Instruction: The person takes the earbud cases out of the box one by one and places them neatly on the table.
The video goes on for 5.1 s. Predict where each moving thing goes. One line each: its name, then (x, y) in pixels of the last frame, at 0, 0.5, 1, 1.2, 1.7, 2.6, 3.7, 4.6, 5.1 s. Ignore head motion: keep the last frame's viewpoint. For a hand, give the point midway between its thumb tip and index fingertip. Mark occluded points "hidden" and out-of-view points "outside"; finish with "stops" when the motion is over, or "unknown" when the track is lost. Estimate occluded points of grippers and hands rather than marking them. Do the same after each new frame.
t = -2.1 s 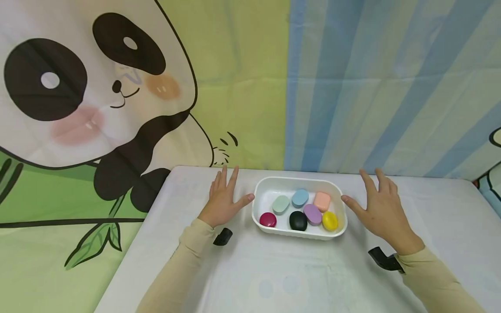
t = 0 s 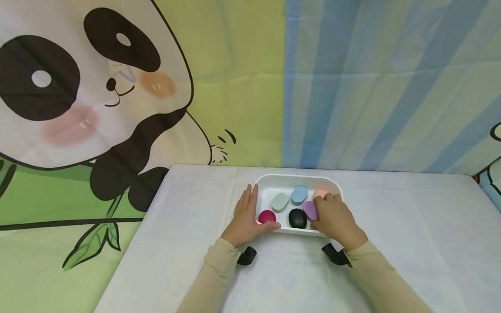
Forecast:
purple oval earbud case: (311, 210) (309, 210) (307, 210) (308, 209) (311, 205) (319, 196) (344, 186) (357, 190) (357, 193)
right hand: (312, 216) (312, 216) (306, 213) (307, 213) (312, 208) (318, 198) (345, 189) (358, 191) (358, 195)

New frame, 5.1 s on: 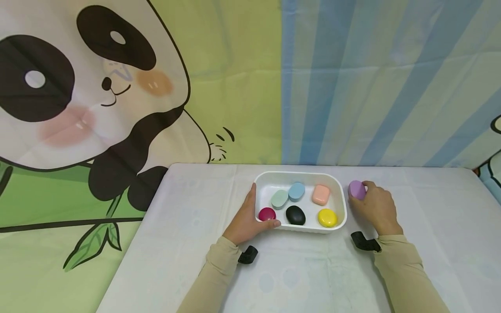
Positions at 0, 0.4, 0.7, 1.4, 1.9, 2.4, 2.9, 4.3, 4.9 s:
right hand: (358, 191) (357, 193) (359, 191) (354, 183) (337, 182) (316, 185) (302, 190) (295, 195) (299, 192)

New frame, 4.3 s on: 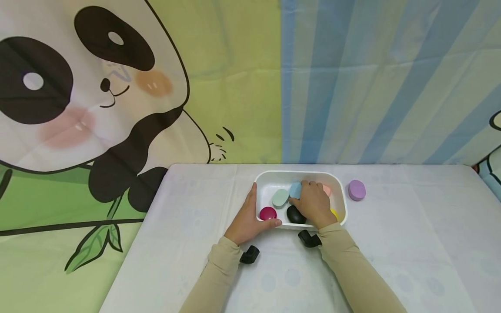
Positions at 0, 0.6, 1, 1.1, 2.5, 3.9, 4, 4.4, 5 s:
light blue oval earbud case: (296, 190) (299, 190) (303, 188) (305, 188) (330, 183) (368, 183) (370, 183) (377, 184) (378, 186)
right hand: (296, 194) (299, 191) (304, 189) (306, 189) (329, 184) (369, 185) (372, 185) (377, 184) (378, 187)

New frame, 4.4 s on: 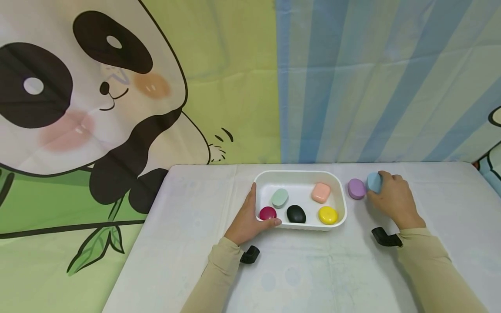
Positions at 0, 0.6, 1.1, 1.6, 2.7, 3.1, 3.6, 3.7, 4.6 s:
right hand: (376, 183) (377, 186) (377, 182) (363, 177) (317, 181) (299, 187) (286, 194) (285, 194) (278, 199)

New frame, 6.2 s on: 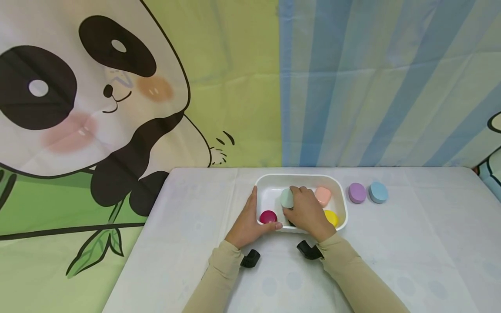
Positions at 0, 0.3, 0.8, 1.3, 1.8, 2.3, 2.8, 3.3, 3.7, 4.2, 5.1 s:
mint green oval earbud case: (287, 198) (292, 197) (304, 194) (315, 193) (329, 191) (346, 189) (368, 188) (385, 188) (393, 187) (396, 189) (396, 189)
right hand: (287, 199) (292, 198) (304, 195) (315, 194) (328, 193) (347, 190) (370, 189) (388, 190) (397, 188) (401, 189) (403, 188)

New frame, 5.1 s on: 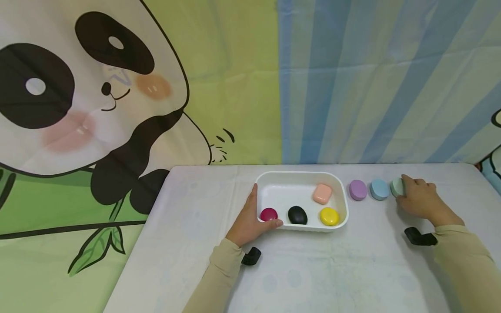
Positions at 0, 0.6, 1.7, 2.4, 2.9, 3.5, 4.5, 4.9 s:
peach pink square earbud case: (323, 193) (323, 193) (323, 193) (323, 193) (323, 193) (314, 196) (311, 195) (310, 194)
right hand: (404, 186) (389, 180) (348, 180) (324, 187) (316, 194) (317, 199) stops

